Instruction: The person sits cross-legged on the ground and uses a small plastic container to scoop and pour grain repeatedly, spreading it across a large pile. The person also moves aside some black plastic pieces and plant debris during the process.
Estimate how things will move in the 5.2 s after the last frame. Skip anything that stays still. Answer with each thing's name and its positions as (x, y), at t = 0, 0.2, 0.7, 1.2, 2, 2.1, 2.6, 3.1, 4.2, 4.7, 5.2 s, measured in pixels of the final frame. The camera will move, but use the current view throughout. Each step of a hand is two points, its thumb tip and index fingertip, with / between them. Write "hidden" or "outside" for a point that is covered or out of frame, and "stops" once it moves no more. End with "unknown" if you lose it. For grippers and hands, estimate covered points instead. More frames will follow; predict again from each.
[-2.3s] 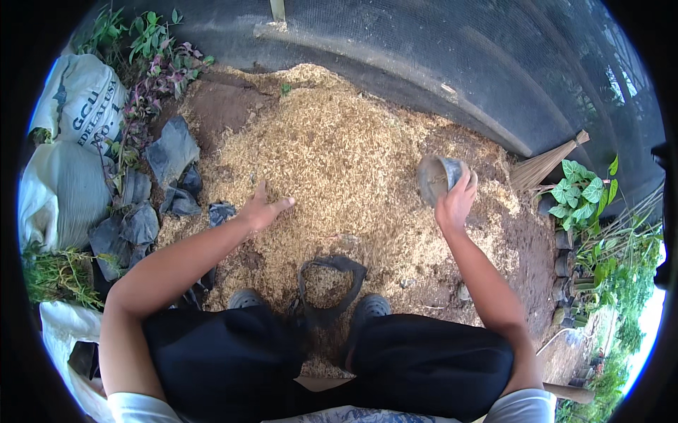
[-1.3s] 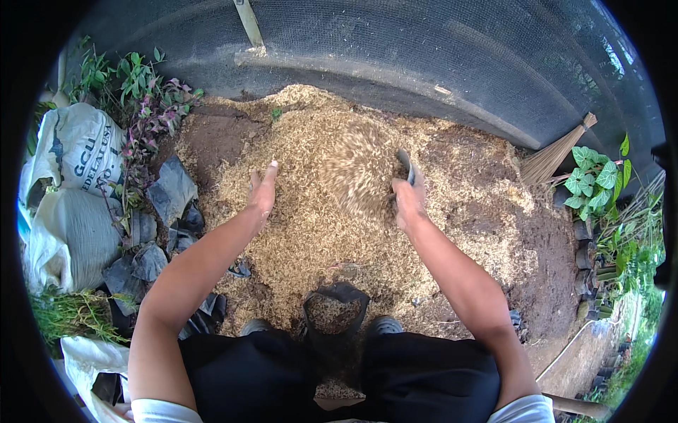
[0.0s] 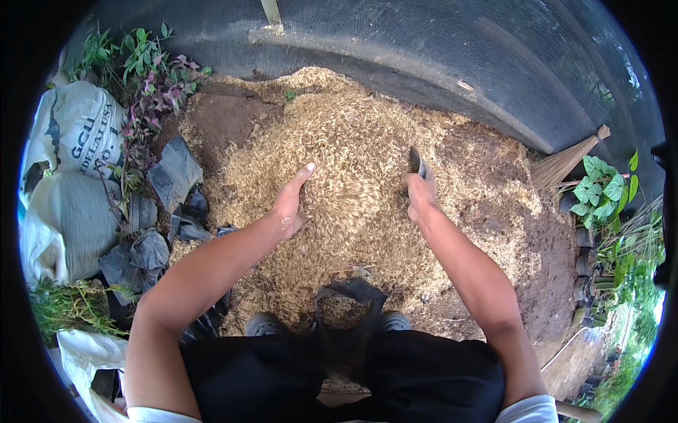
grey plastic scoop pot: (416, 166) (421, 142) (450, 148) (425, 182) (416, 120) (442, 130) (451, 242) (429, 212) (438, 259) (406, 239) (417, 131)
left hand: (316, 166)/(300, 176) (325, 155)/(303, 167) (277, 179)/(253, 179) (297, 182)/(263, 197) (294, 177)/(263, 164) (295, 196)/(262, 182) (283, 231)/(259, 246) (289, 200)/(289, 221) (291, 253)/(258, 249) (316, 213)/(318, 225) (325, 136)/(311, 137)
right hand: (404, 180)/(422, 162) (404, 165)/(430, 129) (446, 159)/(464, 127) (414, 203)/(439, 181) (411, 146)/(425, 106) (434, 154)/(451, 115) (434, 265)/(467, 243) (400, 225)/(430, 214) (431, 282)/(458, 252) (389, 241)/(414, 236) (398, 156)/(433, 114)

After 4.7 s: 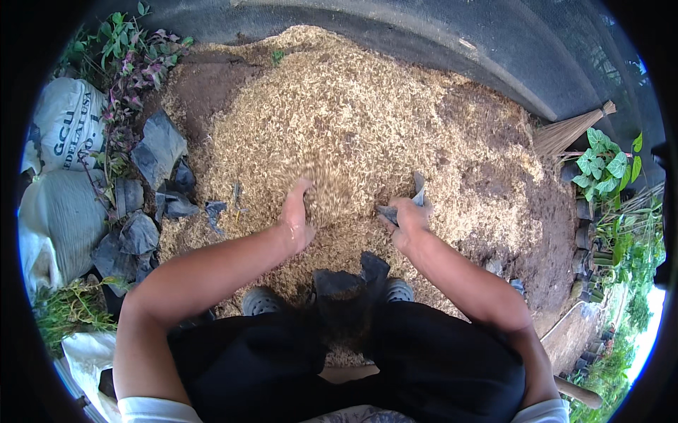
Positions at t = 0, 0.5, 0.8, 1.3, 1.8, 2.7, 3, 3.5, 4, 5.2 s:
grey plastic scoop pot: (408, 201) (420, 84) (421, 88) (426, 187) (415, 214) (376, 208) (418, 159) (415, 48) (425, 135) (410, 39)
torn black polybag: (350, 286) (350, 286) (350, 286) (348, 278) (276, 281) (221, 250) (213, 262) stops
left hand: (310, 176)/(312, 188) (316, 89)/(301, 93) (329, 188)/(300, 148) (318, 284)/(303, 279) (229, 266)/(237, 263) (193, 246)/(190, 248) (194, 238)/(173, 225) (301, 154)/(259, 153) (323, 186)/(282, 206) (283, 130)/(247, 143)
right hand: (390, 203)/(416, 198) (399, 110)/(438, 66) (400, 117)/(429, 70) (419, 206)/(447, 166) (410, 229)/(438, 190) (377, 198)/(375, 197) (397, 159)/(408, 135) (382, 80)/(431, 21) (417, 161)/(430, 121) (410, 67)/(416, 18)

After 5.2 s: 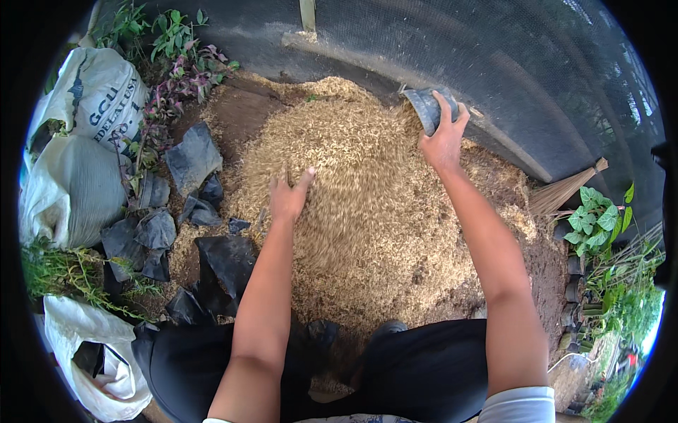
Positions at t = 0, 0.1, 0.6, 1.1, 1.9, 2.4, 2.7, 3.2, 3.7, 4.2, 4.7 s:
grey plastic scoop pot: (430, 109) (430, 120) (411, 159) (411, 129) (277, 77) (311, 91) (311, 89) (307, 96) (350, 96) (328, 74) (319, 98)
left hand: (314, 170)/(278, 175) (314, 177)/(277, 179) (329, 188)/(292, 185) (323, 161)/(312, 147) (280, 187)/(264, 171) (282, 195)/(268, 175) (281, 191)/(267, 174) (280, 194)/(265, 173) stops
right hand: (426, 133)/(437, 92) (427, 145)/(436, 106) (407, 180)/(412, 142) (420, 164)/(402, 116) (297, 79)/(268, 79) (329, 100)/(303, 86) (334, 97)/(302, 86) (330, 106)/(303, 88) (373, 112)/(338, 82) (348, 88)/(323, 63) (338, 113)/(313, 91)

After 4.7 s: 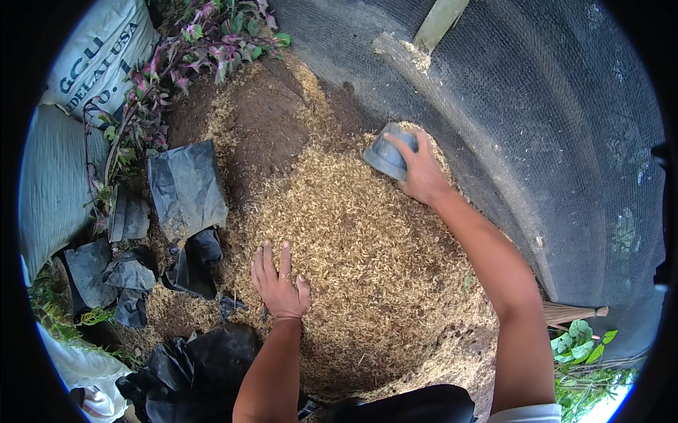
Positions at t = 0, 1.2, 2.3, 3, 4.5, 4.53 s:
grey plastic scoop pot: (390, 151) (295, 103) (475, 259) (238, 104) (141, 185) (141, 188)
right hand: (405, 182)/(387, 138) (311, 126)/(292, 85) (459, 278)/(495, 272) (234, 133)/(242, 84) (151, 206)/(137, 172) (150, 209)/(138, 174)

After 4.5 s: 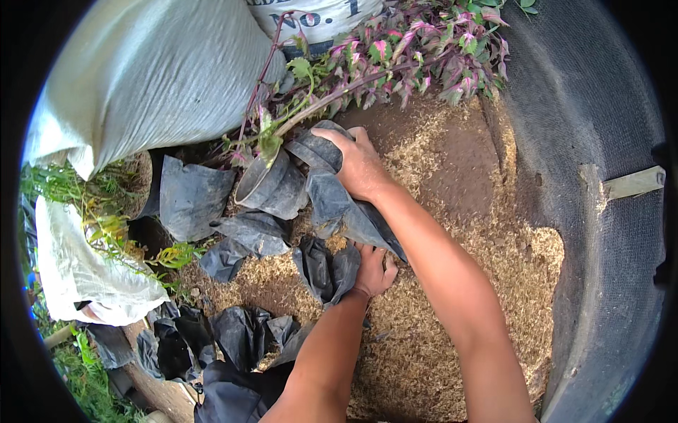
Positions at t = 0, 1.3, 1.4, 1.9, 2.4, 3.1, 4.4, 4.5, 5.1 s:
grey plastic scoop pot: (318, 146) (547, 374) (543, 381) (565, 366) (566, 373) (392, 185) (282, 172) (281, 173) (362, 229)
flat dusty grey-black polybag: (347, 209) (376, 178) (398, 191) (202, 246) (175, 299) (164, 315) stops
crumpled grey-black polybag: (253, 233) (253, 233) (253, 233) (253, 233) (253, 233) (200, 266) (192, 285) stops
left hand: (393, 264)/(389, 239) (373, 218)/(367, 198) (374, 221)/(373, 201) (197, 324)/(189, 311) (168, 361)/(162, 348) (226, 255)/(227, 252) (214, 227)/(212, 193) (212, 235)/(210, 194) (221, 283)/(224, 252)
right hand: (318, 174)/(321, 129) (525, 416)/(565, 401) (514, 422)/(554, 410) outside/(566, 422) outside (358, 229)/(401, 200) (243, 211)/(282, 176) (244, 212)/(279, 183) (338, 324)/(366, 279)

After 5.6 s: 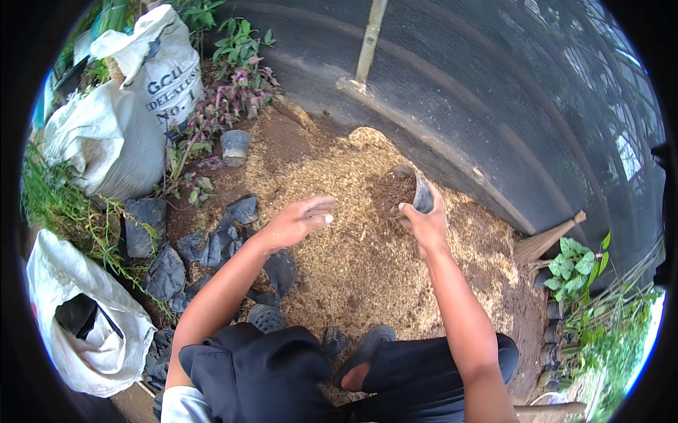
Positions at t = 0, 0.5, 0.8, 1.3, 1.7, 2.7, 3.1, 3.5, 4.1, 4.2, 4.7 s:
grey plastic scoop pot: (411, 191) (442, 167) (445, 140) (268, 230) (266, 207) stops
purple-leaved plant in black polybag: (185, 157) (185, 157) (185, 157) (185, 157) (176, 172) (157, 186) (141, 190) (93, 214) (74, 209) (85, 209) (86, 207)
left hand: (329, 218)/(332, 199) (354, 238)/(354, 221) (292, 238)/(294, 223) (171, 226)/(165, 218) (159, 235)/(124, 234) (152, 260)/(128, 267) (152, 261)/(135, 259) (151, 266)/(132, 268) (150, 263)/(139, 249) (147, 265)/(134, 249) (198, 233)/(192, 211)
right hand: (403, 205)/(427, 184) (427, 193)/(455, 159) (432, 176)/(447, 136) (254, 229)/(274, 210) (181, 158)/(201, 161) (145, 175)/(148, 176) (116, 192)/(116, 192) (80, 213)/(87, 209) (86, 245)/(84, 206) (108, 248)/(103, 212) (254, 201)/(274, 205)

